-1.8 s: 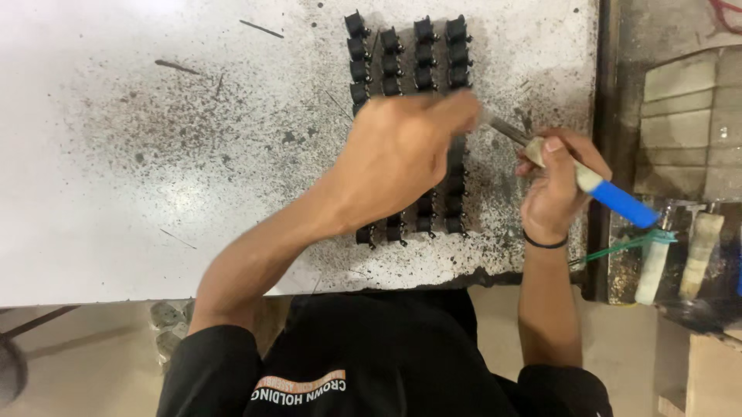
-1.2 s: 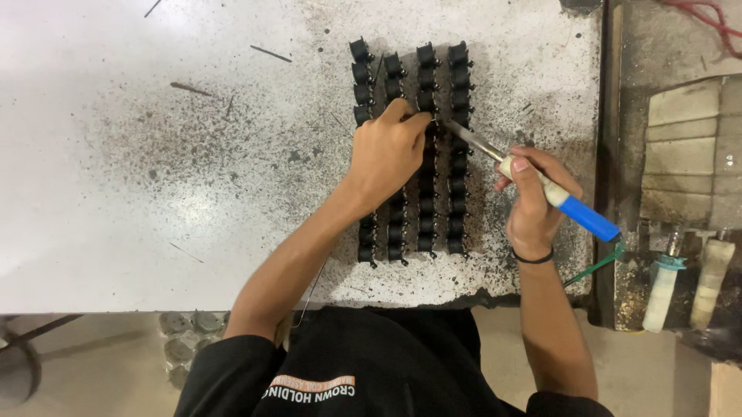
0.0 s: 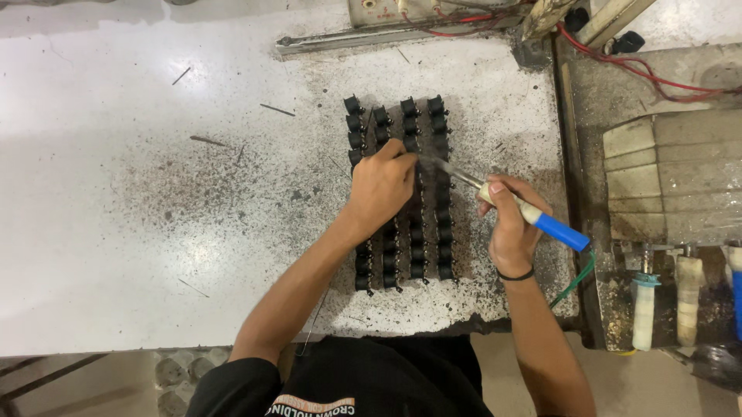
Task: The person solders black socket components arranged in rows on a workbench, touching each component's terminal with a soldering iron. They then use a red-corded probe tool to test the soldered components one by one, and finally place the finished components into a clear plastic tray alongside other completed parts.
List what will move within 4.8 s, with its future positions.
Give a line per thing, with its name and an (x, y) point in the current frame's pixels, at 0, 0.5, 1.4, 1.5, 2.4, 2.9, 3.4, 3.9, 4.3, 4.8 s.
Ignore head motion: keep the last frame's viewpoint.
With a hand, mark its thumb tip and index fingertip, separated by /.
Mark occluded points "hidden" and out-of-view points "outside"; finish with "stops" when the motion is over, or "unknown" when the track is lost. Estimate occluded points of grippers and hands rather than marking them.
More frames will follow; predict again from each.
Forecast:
soldering iron with blue and cream handle: (506, 200) (496, 206) (493, 186) (496, 184) (496, 183) (514, 171) (498, 166) stops
thin solder wire: (319, 303) (312, 305) (334, 249) (333, 249) (327, 267) (324, 303) (308, 297) (310, 298) stops
left hand: (409, 165)/(413, 163) (403, 165)/(401, 162) (399, 148)/(407, 142) (400, 145)/(406, 141) (402, 145)/(404, 143) (410, 105)/(422, 108) (398, 131)/(404, 126) (402, 130)/(403, 130) (405, 130)/(403, 130) (407, 125)/(405, 122)
right hand: (495, 186)/(488, 178) (484, 193)/(479, 184) (483, 169)/(477, 163) (483, 167)/(476, 161) (487, 166)/(481, 160) (504, 155)/(497, 148) (489, 150)/(482, 144) stops

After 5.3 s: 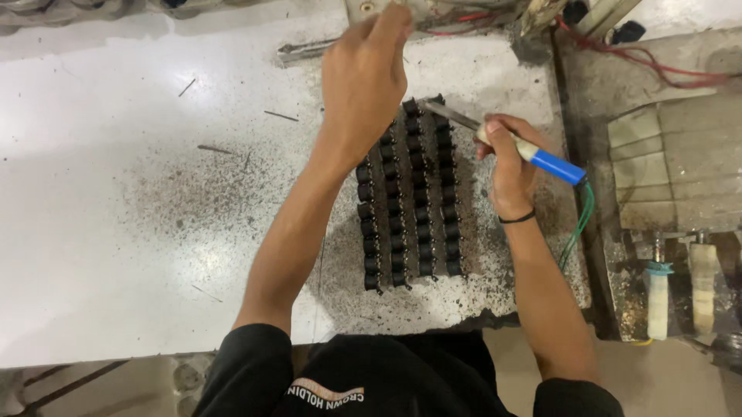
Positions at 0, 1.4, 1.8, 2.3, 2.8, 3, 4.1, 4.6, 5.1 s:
soldering iron with blue and cream handle: (506, 141) (501, 134) (503, 136) (505, 136) (502, 133) (565, 128) (539, 134) (541, 134) (547, 134)
thin solder wire: (322, 261) (330, 283) (340, 248) (341, 238) (334, 270) (340, 283) (358, 236) stops
left hand: (394, 43)/(405, 21) (410, 103)/(411, 107) (409, 106)/(409, 109) (409, 103)/(413, 103) (412, 102)/(412, 103) (427, 96)/(422, 97) (443, 102)/(444, 104) stops
right hand: (493, 122)/(485, 117) (492, 117)/(484, 115) (495, 118)/(488, 114) (491, 117)/(486, 112) (491, 120)/(486, 112) (555, 111)/(547, 105) (527, 118)/(524, 114) (528, 116)/(523, 116) (532, 114)/(527, 113)

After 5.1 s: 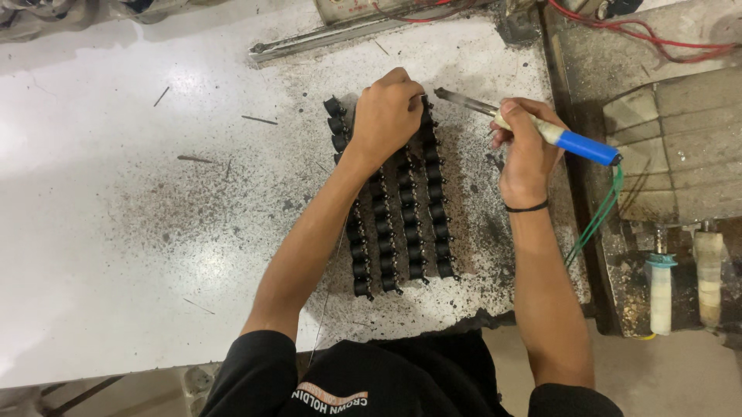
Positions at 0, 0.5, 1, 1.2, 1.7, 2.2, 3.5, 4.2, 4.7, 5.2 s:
soldering iron with blue and cream handle: (526, 124) (525, 124) (537, 144) (530, 145) (531, 144) (537, 145) (532, 169) (533, 174) (527, 174) (538, 199)
thin solder wire: (340, 243) (337, 243) (351, 230) (350, 234) (339, 262) (350, 234) (331, 297) (328, 302) (327, 300) (326, 311)
left hand: (415, 97)/(420, 95) (418, 95)/(418, 95) (417, 115)/(425, 109) (418, 118)/(423, 114) (423, 114)/(422, 114) (420, 116)/(424, 113) (427, 136)/(429, 136) (422, 137)/(422, 137) (425, 135)/(424, 133) (420, 158)/(425, 152)
right hand: (509, 104)/(504, 102) (506, 105)/(503, 102) (522, 128)/(516, 125) (514, 127)/(508, 124) (514, 125)/(509, 123) (516, 124)/(511, 121) (516, 153)/(510, 148) (514, 155)/(509, 150) (508, 156)/(503, 151) (526, 183)/(521, 175)

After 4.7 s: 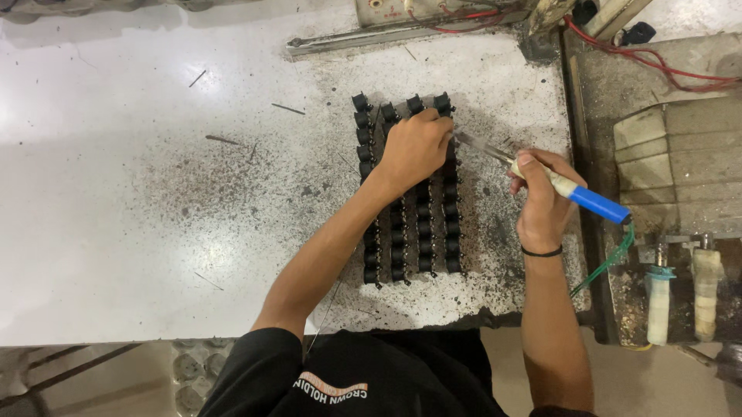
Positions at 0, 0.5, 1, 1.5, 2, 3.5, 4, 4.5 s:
soldering iron with blue and cream handle: (543, 176) (551, 201) (545, 197) (537, 168) (537, 166) (528, 161) (523, 170) (528, 181)
thin solder wire: (339, 284) (339, 292) (342, 290) (344, 288) (344, 288) (367, 229) (303, 235) (182, 248)
left hand: (447, 135)/(447, 133) (442, 155)/(447, 149) (447, 152)/(444, 157) (452, 147)/(452, 142) (453, 148)/(450, 145) (518, 94)/(521, 77) (340, 94)/(349, 77) (349, 97)/(346, 101)
right hand: (526, 157)/(521, 154) (541, 185)/(537, 178) (535, 182)/(530, 178) (530, 144)/(527, 161) (526, 139)/(517, 162) (533, 150)/(531, 160) (531, 148)/(530, 156) unknown

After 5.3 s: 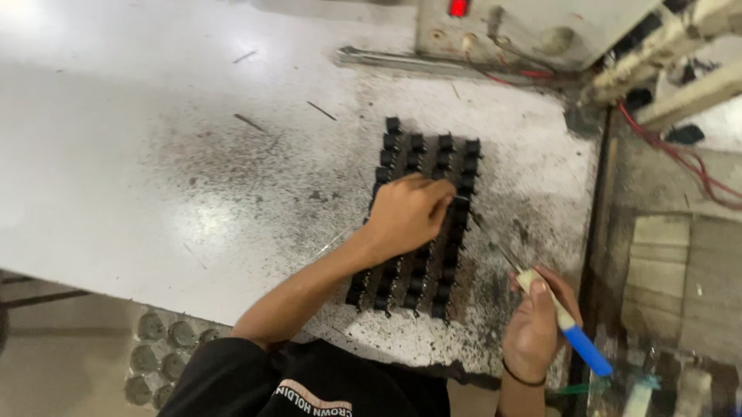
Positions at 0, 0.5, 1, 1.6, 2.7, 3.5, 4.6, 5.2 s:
soldering iron with blue and cream handle: (538, 290) (542, 303) (540, 303) (542, 303) (539, 306) (539, 312) (512, 309) (529, 337)
thin solder wire: (334, 244) (357, 236) (354, 249) (361, 249) (355, 250) (365, 245) (356, 258) (341, 269)
left hand: (446, 201)/(449, 197) (454, 211)/(462, 205) (455, 225)/(464, 220) (455, 229)/(459, 225) (458, 227)/(461, 225) (457, 226)/(463, 222) (441, 239)/(448, 229) (436, 242)/(448, 232)
right hand: (546, 284)/(542, 270) (544, 295)/(543, 278) (541, 293)/(538, 277) (544, 293)/(540, 280) (542, 296)/(538, 282) (542, 300)/(538, 287) (492, 295)/(503, 281) (527, 326)/(531, 312)

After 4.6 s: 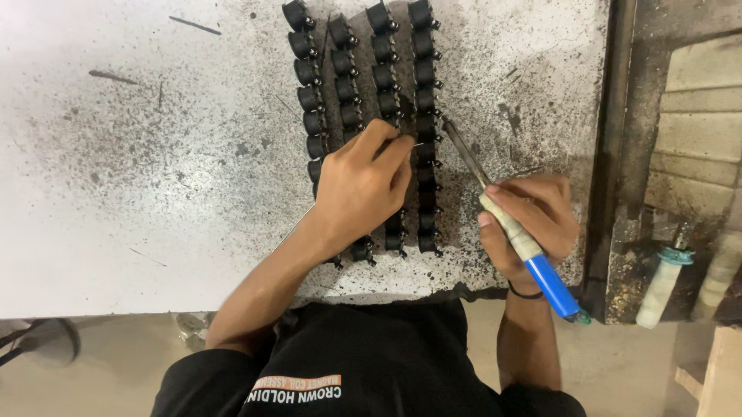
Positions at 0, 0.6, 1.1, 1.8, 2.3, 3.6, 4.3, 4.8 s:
soldering iron with blue and cream handle: (508, 221) (533, 243) (540, 227) (540, 226) (545, 231) (540, 252) (536, 249) (534, 246)
thin solder wire: (306, 214) (293, 235) (305, 224) (320, 210) hidden (312, 242) hidden hidden
left hand: (405, 156)/(410, 141) (400, 162)/(411, 145) (417, 158)/(424, 150) (415, 161)/(424, 148) (417, 156)/(425, 149) (418, 187)/(431, 167) (423, 192)/(432, 176) (419, 188)/(426, 180)
right hand: (481, 211)/(492, 190) (529, 233)/(533, 211) (552, 221)/(551, 206) (550, 221)/(552, 205) (554, 227)/(552, 209) (539, 247)/(540, 232) (541, 238)/(539, 226) (542, 233)/(539, 223)

